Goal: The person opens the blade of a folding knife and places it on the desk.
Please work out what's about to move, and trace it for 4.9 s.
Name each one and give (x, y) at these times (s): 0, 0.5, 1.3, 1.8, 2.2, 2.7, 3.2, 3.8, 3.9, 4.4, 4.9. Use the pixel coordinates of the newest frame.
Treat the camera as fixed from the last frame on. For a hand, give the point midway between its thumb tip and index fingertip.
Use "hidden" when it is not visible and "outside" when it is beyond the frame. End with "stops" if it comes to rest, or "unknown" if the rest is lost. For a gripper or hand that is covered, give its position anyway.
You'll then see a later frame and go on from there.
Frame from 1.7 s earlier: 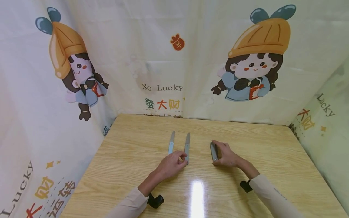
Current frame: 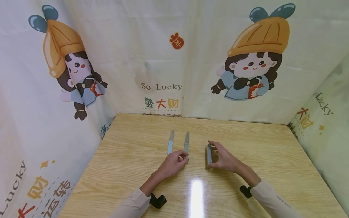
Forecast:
gray folding knife: (209, 155) (206, 161) (197, 167) (196, 167) (196, 166) (195, 167) (195, 167) (195, 166) (195, 166) (197, 166) (200, 171)
left hand: (188, 159) (191, 160) (195, 162) (196, 163) (196, 162) (196, 164) (195, 163) (194, 162) (193, 162) (193, 157) (197, 170)
right hand: (209, 155) (204, 161) (194, 168) (193, 166) (197, 157) (197, 163) (198, 163) (200, 162) stops

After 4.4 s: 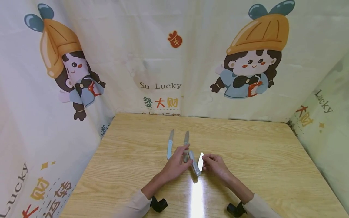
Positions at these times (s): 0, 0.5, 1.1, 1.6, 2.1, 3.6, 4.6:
gray folding knife: (196, 166) (200, 171) (201, 171) (200, 171) (199, 171) (196, 157) (201, 150)
left hand: (193, 157) (196, 169) (197, 170) (194, 171) (191, 172) (192, 165) (191, 167)
right hand: (202, 160) (202, 161) (203, 160) (205, 160) (206, 160) (201, 159) (201, 150)

